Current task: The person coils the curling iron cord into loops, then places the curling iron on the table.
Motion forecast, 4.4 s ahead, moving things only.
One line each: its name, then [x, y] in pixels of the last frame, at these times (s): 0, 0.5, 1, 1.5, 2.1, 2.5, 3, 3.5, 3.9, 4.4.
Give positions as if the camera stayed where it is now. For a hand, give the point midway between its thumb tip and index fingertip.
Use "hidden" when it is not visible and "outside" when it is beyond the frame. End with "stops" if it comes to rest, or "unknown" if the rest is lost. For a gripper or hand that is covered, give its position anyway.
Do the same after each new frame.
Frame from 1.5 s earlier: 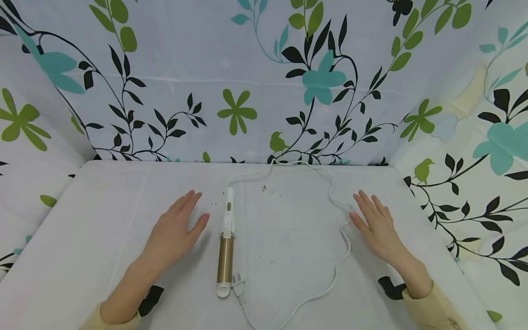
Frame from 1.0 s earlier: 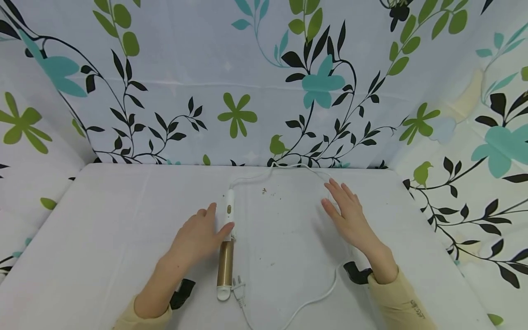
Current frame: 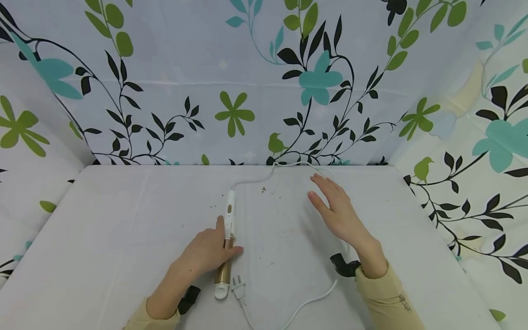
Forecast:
white and gold curling iron with cord: [228, 236] [227, 230] [222, 215] [229, 213] [226, 213] [222, 215] [222, 210] [233, 227] [241, 237] [242, 237]
left hand: [227, 232] [222, 229] [214, 223] [220, 223] [219, 220] [215, 221] [216, 218] [221, 239] [232, 247] [233, 246]

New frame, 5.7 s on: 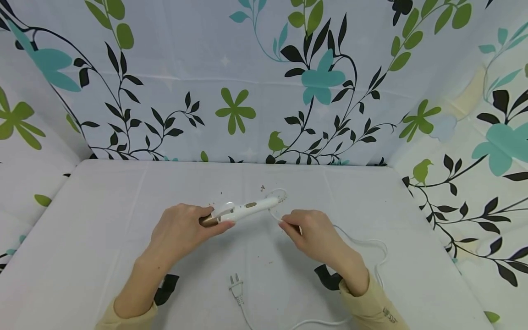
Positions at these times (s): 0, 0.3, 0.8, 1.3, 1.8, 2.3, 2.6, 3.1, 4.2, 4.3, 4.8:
white and gold curling iron with cord: [230, 214] [233, 221] [237, 228] [241, 232] [241, 233] [243, 240] [244, 237] [241, 222] [235, 214] [234, 214] [230, 214]
left hand: [218, 225] [218, 235] [218, 240] [222, 243] [226, 244] [231, 250] [230, 246] [225, 235] [226, 221] [225, 219] [219, 223]
right hand: [278, 229] [279, 226] [282, 221] [286, 216] [291, 212] [288, 218] [283, 217] [285, 214] [277, 235] [277, 234] [280, 225]

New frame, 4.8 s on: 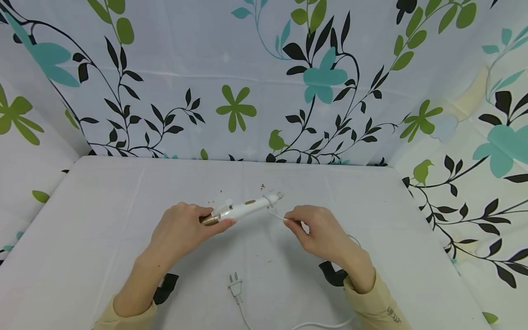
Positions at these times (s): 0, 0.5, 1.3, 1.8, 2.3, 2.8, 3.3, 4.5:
white and gold curling iron with cord: [230, 213] [226, 209] [233, 215] [242, 229] [249, 238] [250, 241] [249, 237] [242, 222]
left hand: [218, 222] [216, 221] [217, 229] [224, 239] [231, 246] [232, 250] [234, 246] [227, 234]
right hand: [280, 225] [280, 223] [286, 210] [287, 210] [289, 211] [290, 215] [286, 216] [280, 214]

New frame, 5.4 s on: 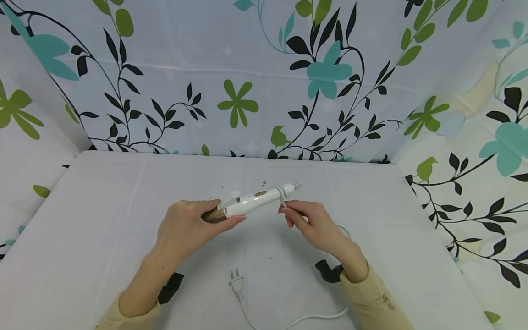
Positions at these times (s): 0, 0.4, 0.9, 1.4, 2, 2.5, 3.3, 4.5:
white and gold curling iron with cord: [238, 206] [236, 205] [230, 199] [231, 205] [237, 214] [239, 217] [246, 232] [241, 233]
left hand: [227, 220] [224, 220] [216, 218] [219, 220] [220, 230] [222, 233] [225, 243] [223, 244]
right hand: [278, 214] [277, 212] [278, 218] [283, 212] [283, 212] [283, 212] [284, 214] [296, 203]

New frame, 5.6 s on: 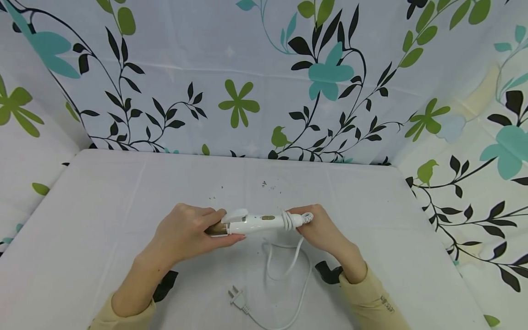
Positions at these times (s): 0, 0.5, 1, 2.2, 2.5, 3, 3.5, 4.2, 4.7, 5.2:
white and gold curling iron with cord: [243, 225] [237, 212] [235, 211] [233, 203] [231, 200] [227, 195] [224, 194] [227, 200] [238, 212] [248, 234]
left hand: [226, 233] [218, 226] [217, 225] [219, 220] [216, 219] [214, 215] [212, 214] [216, 219] [222, 230] [228, 244]
right hand: [283, 220] [276, 222] [275, 232] [273, 220] [278, 216] [277, 210] [277, 213] [280, 210] [279, 218] [285, 214]

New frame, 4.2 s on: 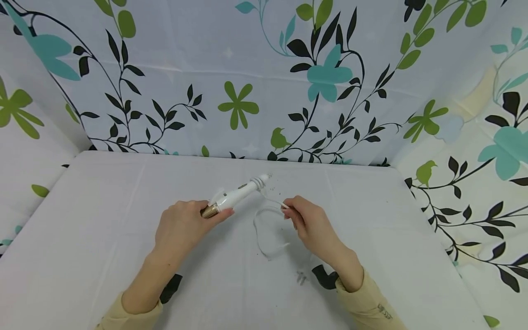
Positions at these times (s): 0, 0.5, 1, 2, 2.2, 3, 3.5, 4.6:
white and gold curling iron with cord: [227, 201] [237, 213] [248, 235] [253, 243] [252, 238] [249, 226] [246, 217] [232, 197]
left hand: [215, 220] [222, 231] [228, 245] [235, 248] [236, 244] [235, 232] [227, 231] [216, 218]
right hand: [280, 211] [278, 219] [284, 214] [289, 221] [289, 219] [284, 210] [280, 213] [277, 209]

